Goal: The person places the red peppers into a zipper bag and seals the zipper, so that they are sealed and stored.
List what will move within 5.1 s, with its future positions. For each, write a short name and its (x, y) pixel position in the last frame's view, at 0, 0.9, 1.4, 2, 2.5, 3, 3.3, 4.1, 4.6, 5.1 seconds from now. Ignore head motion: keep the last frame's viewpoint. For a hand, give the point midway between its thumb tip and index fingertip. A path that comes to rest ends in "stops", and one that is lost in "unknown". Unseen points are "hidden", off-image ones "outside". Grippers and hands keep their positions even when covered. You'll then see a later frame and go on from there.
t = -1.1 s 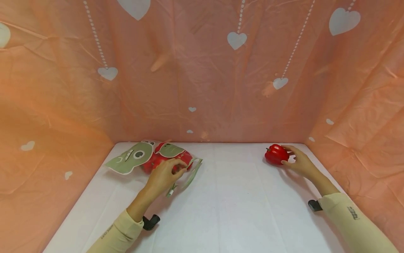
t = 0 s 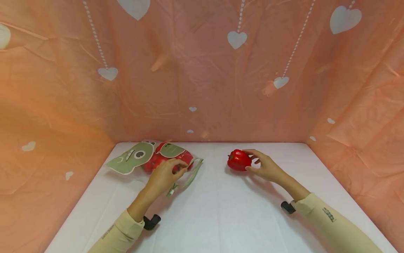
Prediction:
red bell pepper: (239, 160) (214, 169) (204, 172) (198, 170) (196, 170) (195, 170) (194, 167) (193, 163) (191, 162) (188, 163)
right hand: (242, 160) (217, 168) (207, 171) (201, 169) (202, 171) (200, 171) (198, 168) (198, 166) (195, 166) (190, 168)

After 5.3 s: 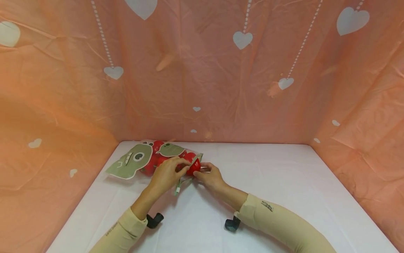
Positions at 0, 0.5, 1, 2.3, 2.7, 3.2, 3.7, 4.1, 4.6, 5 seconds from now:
red bell pepper: (190, 164) (189, 165) (187, 167) (184, 168) stops
left hand: (187, 168) (188, 168) (187, 168) (188, 169) (188, 169) (180, 175) (173, 186) (169, 194) (169, 200) (169, 202)
right hand: (193, 170) (194, 170) (192, 171) (189, 174) (190, 177) (188, 188) (183, 199) (178, 201) (175, 199) (174, 198)

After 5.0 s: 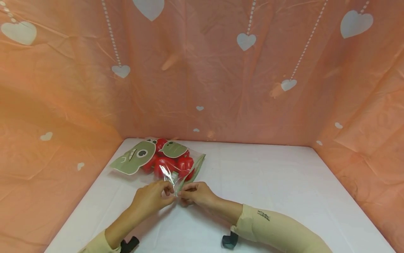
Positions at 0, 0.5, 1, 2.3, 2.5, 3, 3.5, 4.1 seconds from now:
right hand: (175, 194) (174, 193) (174, 193) (176, 191) (178, 189) (181, 184) (184, 182) (185, 180)

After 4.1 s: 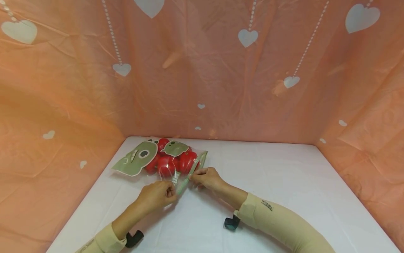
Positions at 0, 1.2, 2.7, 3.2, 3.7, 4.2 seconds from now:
red bell pepper: (188, 162) (186, 151) (190, 155) stops
left hand: (171, 199) (176, 189) (181, 193) stops
right hand: (187, 179) (186, 164) (195, 165) (196, 163) (196, 161) (198, 159)

